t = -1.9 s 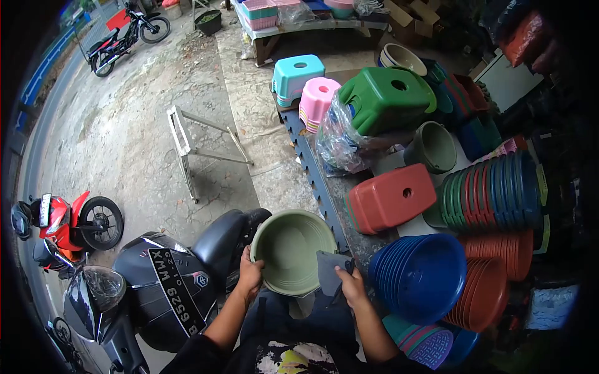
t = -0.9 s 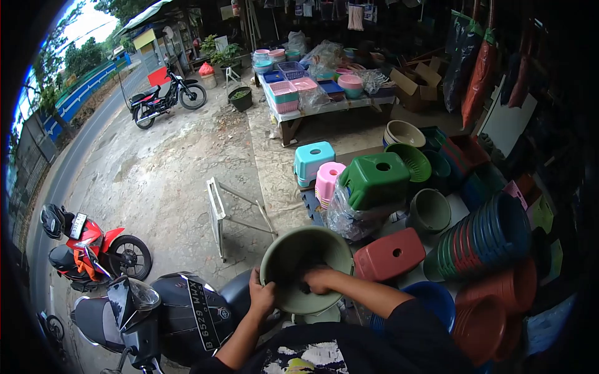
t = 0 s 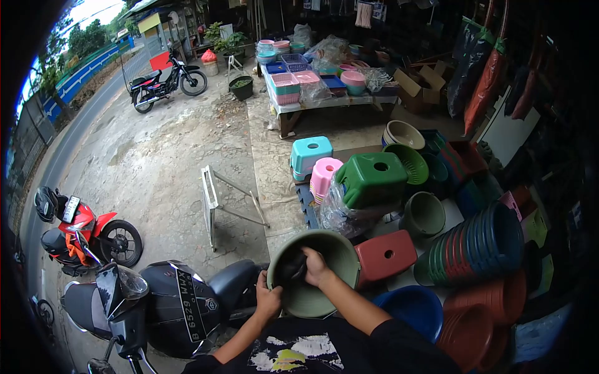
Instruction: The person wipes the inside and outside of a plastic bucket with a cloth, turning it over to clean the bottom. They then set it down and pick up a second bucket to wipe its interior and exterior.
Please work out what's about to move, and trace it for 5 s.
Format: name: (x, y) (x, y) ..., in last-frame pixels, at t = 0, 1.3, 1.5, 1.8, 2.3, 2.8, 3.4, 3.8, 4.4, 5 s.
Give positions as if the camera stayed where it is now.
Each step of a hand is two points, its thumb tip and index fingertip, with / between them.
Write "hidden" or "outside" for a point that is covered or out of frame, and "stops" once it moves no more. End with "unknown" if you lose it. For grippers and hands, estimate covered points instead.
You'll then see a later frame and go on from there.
olive green plastic bucket: (314, 274) (309, 256) (290, 248) (278, 249) (304, 276) (285, 252) (282, 245) (278, 241) (276, 240) (310, 260)
grey cloth: (294, 268) (283, 268) (293, 283) (335, 236) (315, 231) (359, 247) (323, 280) (315, 295) (317, 278) (311, 238)
left hand: (281, 289)/(276, 276) (272, 256)/(272, 255) (260, 259)/(252, 252) (253, 265)/(245, 250) (276, 283)/(275, 257) (256, 269)/(248, 253) (257, 256)/(245, 246) (254, 261)/(243, 249) (246, 252)/(239, 241) (289, 273)/(273, 280)
right hand: (301, 247)/(289, 249) (288, 281)/(278, 255) (312, 296)/(291, 286) (334, 249)/(327, 231) (306, 247)/(299, 224) (356, 256)/(355, 250) (335, 279)/(328, 274) (320, 292)/(316, 287) (328, 275)/(318, 257) (321, 229)/(316, 216)

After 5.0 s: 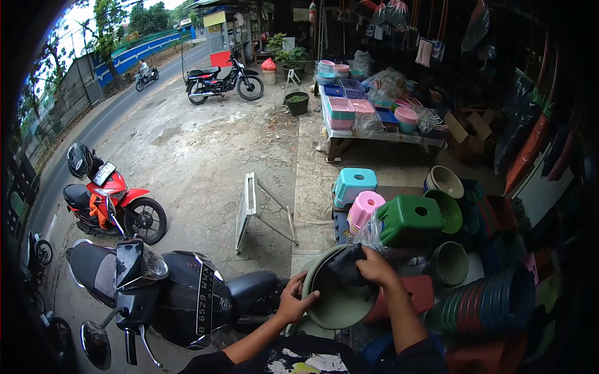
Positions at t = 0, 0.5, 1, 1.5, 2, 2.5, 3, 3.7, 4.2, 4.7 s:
olive green plastic bucket: (341, 287) (325, 268) (312, 262) (311, 268) (321, 273) (325, 276) (321, 266) (326, 279) (323, 292) (330, 290)
grey cloth: (346, 266) (318, 303) (346, 285) (344, 286) (368, 270) (336, 274) (379, 255) (322, 285) (370, 266) (357, 297)
left hand: (318, 295)/(301, 297) (297, 271)/(290, 264) (268, 259)/(271, 263) (301, 311)/(308, 299) (304, 292)/(303, 291) (298, 288)/(299, 295) (258, 266)/(290, 260) (293, 278)/(309, 283) (286, 291)/(294, 286) (306, 291)/(314, 289)
right hand: (359, 261)/(356, 248) (306, 317)/(305, 287) (343, 299)/(335, 291) (341, 299)/(335, 294) (368, 290)/(371, 257) (322, 302)/(318, 264) (373, 254)/(356, 250) (308, 312)/(301, 276) (376, 271)/(361, 272) (329, 309)/(351, 285)

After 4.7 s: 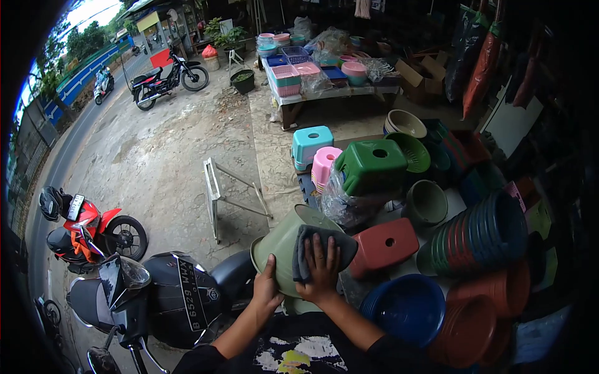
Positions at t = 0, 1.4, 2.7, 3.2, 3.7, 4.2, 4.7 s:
olive green plastic bucket: (298, 251) (249, 242) (352, 251) (419, 202) (439, 193) (429, 201) (425, 205)
grey cloth: (323, 252) (309, 273) (384, 302) (428, 253) (425, 229) (427, 224) (424, 223)
left hand: (272, 257)/(282, 253) (228, 251)/(232, 248) (312, 235)/(318, 231) (409, 181)/(397, 167) (428, 185)/(424, 181) (417, 191)/(415, 189) (415, 198)/(410, 189)
right hand: (299, 271)/(312, 240) (322, 277)/(310, 269) (392, 278)/(394, 278) (446, 229)/(438, 236) (435, 213)/(441, 216) (425, 220)/(436, 215) (421, 223)/(432, 218)

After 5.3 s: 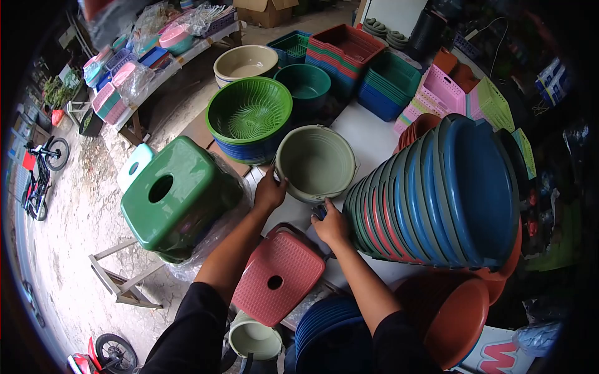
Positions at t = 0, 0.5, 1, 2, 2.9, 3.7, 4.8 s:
olive green plastic bucket: (256, 338) (256, 338) (256, 338) (254, 336) (204, 364) (173, 366) outside
grey cloth: (319, 213) (283, 275) outside (278, 337) (221, 362) (194, 347) (146, 373)
left hand: (285, 180)/(275, 170) (256, 265)/(258, 253) (205, 363)/(213, 358) (244, 355)/(234, 348) outside/(174, 369) outside/(142, 371) outside
right hand: (313, 218)/(327, 200) (287, 261)/(291, 251) outside (277, 336)/(283, 323) (222, 366)/(227, 357) (203, 356)/(202, 348) (142, 373)/(134, 361)

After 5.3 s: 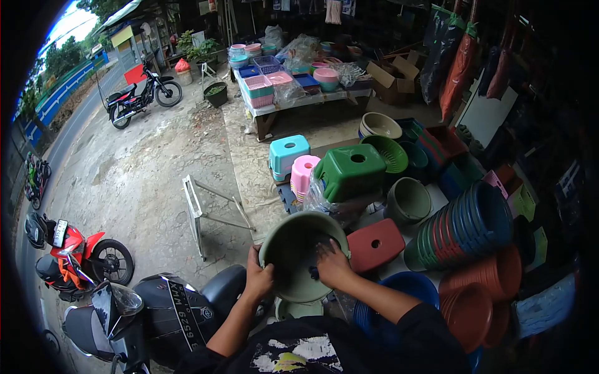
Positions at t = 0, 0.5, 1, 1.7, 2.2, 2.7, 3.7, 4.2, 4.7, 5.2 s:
olive green plastic bucket: (304, 257) (294, 253) (317, 263) (273, 225) (282, 241) (307, 274) (304, 244) (297, 254) (301, 265) (309, 268)
grey cloth: (320, 261) (367, 195) (275, 242) (335, 270) (336, 275) (306, 248) (327, 269) (338, 255) (306, 277) (312, 232)
left hand: (270, 266)/(268, 249) (263, 264)/(259, 247) (287, 271)/(281, 251) (249, 245)/(242, 243) (270, 271)/(260, 262) (289, 286)/(282, 283) (293, 277)/(280, 253) (285, 293)/(289, 290) (279, 275)/(280, 283) (277, 280)/(281, 286)
right hand: (322, 271)/(320, 255) (357, 215)/(363, 194) (276, 276)/(258, 251) (344, 272)/(343, 269) (345, 270)/(343, 266) (307, 256)/(303, 242) (328, 278)/(321, 273) (353, 262)/(343, 252) (300, 300)/(289, 272) (304, 245)/(309, 236)

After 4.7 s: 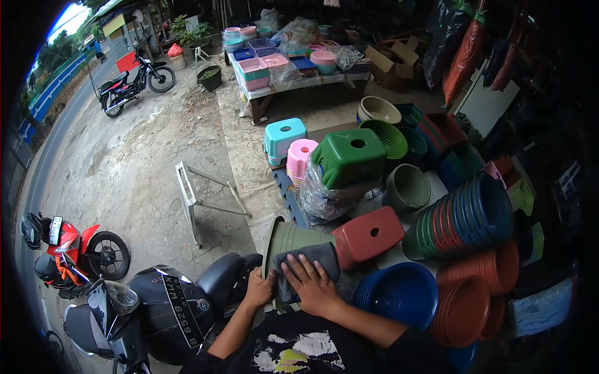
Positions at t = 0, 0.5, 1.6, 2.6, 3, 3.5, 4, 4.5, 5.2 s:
olive green plastic bucket: (299, 257) (308, 262) (318, 269) (310, 261) (300, 259) (270, 243) (313, 262) (321, 276) (393, 229)
grey cloth: (305, 270) (311, 223) (331, 226) (371, 239) (349, 226) (332, 268) (367, 250) (373, 279) (438, 263)
left hand: (277, 269)/(277, 277) (275, 275)/(279, 280) (281, 270)/(285, 264) (266, 264)/(281, 263) (267, 265)/(273, 257) (251, 258)/(249, 252) (294, 299)/(299, 293) (294, 302)/(298, 279) (358, 214)/(360, 213)
right hand: (299, 294)/(287, 265) (303, 237)/(308, 226) (334, 225)/(324, 236) (364, 252)/(354, 245) (334, 241)/(342, 208) (340, 275)/(326, 270) (367, 250)/(357, 248) (363, 280)/(371, 271) (444, 263)/(440, 265)

